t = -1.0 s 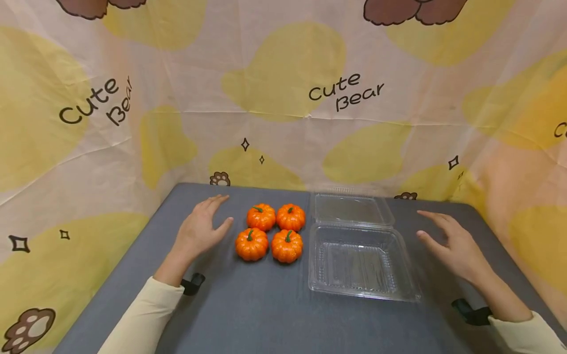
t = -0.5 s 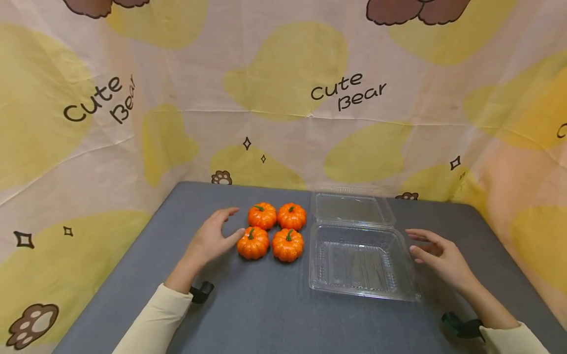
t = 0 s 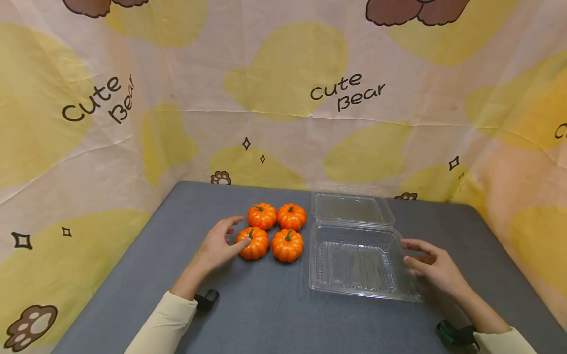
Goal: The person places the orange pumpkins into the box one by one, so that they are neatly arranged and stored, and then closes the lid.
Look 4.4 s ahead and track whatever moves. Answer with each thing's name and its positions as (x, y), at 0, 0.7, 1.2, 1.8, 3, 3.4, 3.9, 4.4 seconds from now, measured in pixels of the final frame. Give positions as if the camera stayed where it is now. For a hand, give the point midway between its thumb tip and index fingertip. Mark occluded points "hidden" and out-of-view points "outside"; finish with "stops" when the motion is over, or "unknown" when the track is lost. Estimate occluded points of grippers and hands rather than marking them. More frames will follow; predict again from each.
small orange pumpkin: (253, 244) (253, 244) (253, 243) (250, 243) (289, 241) (314, 248) (346, 253) (362, 259)
left hand: (243, 229) (247, 235) (249, 238) (246, 238) (285, 237) (311, 243) (343, 249) (362, 255)

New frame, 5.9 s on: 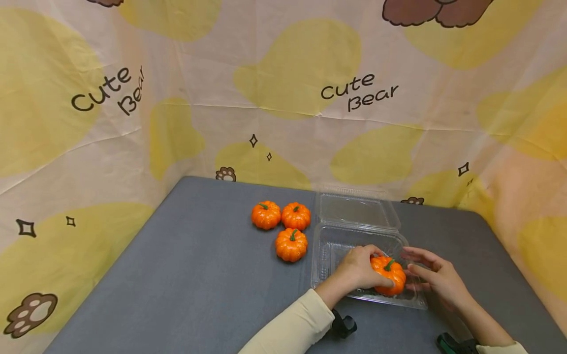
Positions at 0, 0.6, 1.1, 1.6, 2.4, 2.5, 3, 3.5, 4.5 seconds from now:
left hand: (387, 272) (386, 271) (387, 267) (379, 255) (338, 237) (332, 234) (308, 232) (292, 240) (287, 242)

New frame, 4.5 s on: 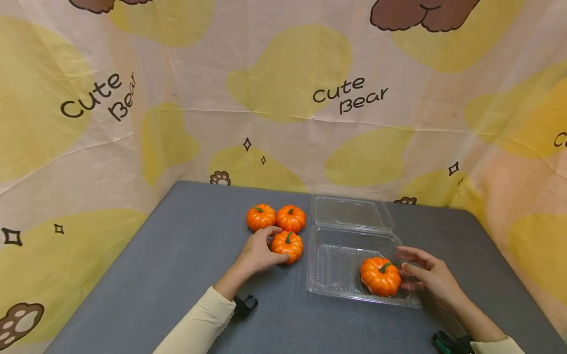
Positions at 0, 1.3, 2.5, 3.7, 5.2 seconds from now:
small orange pumpkin: (287, 247) (294, 242) (339, 251) (344, 273) (343, 275)
left hand: (282, 245) (287, 241) (332, 250) (339, 271) (339, 270)

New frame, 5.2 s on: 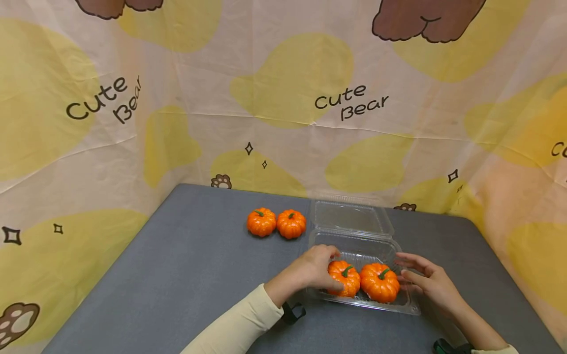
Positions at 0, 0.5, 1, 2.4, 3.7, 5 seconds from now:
left hand: (338, 274) (348, 263) (342, 246) (269, 216) (250, 216) (253, 216)

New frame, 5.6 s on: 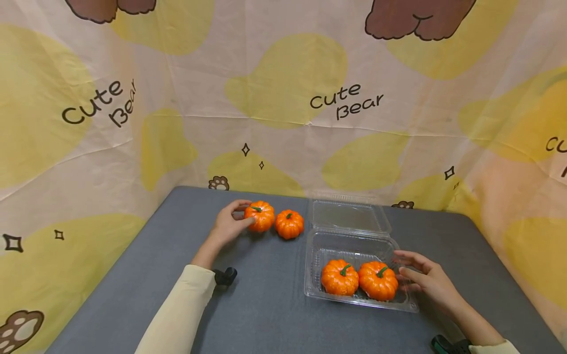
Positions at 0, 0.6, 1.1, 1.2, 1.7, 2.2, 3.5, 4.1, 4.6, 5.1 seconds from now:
small orange pumpkin: (260, 216) (272, 210) (287, 207) (290, 207) (314, 212) (339, 216) (369, 240) (370, 246) (372, 249) (373, 251)
left hand: (250, 211) (262, 204) (278, 202) (282, 202) (307, 206) (334, 212) (366, 237) (368, 245) (370, 248) (371, 250)

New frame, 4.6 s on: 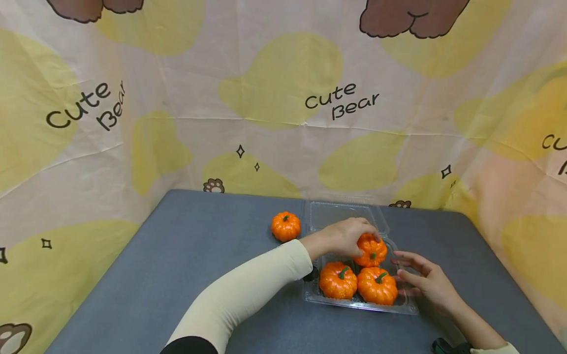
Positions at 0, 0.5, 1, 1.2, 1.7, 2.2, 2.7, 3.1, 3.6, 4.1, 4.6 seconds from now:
left hand: (368, 249) (369, 252) (371, 256) (373, 257) (377, 254) (377, 250) (363, 241) (350, 233) (332, 225) (311, 217) (298, 212)

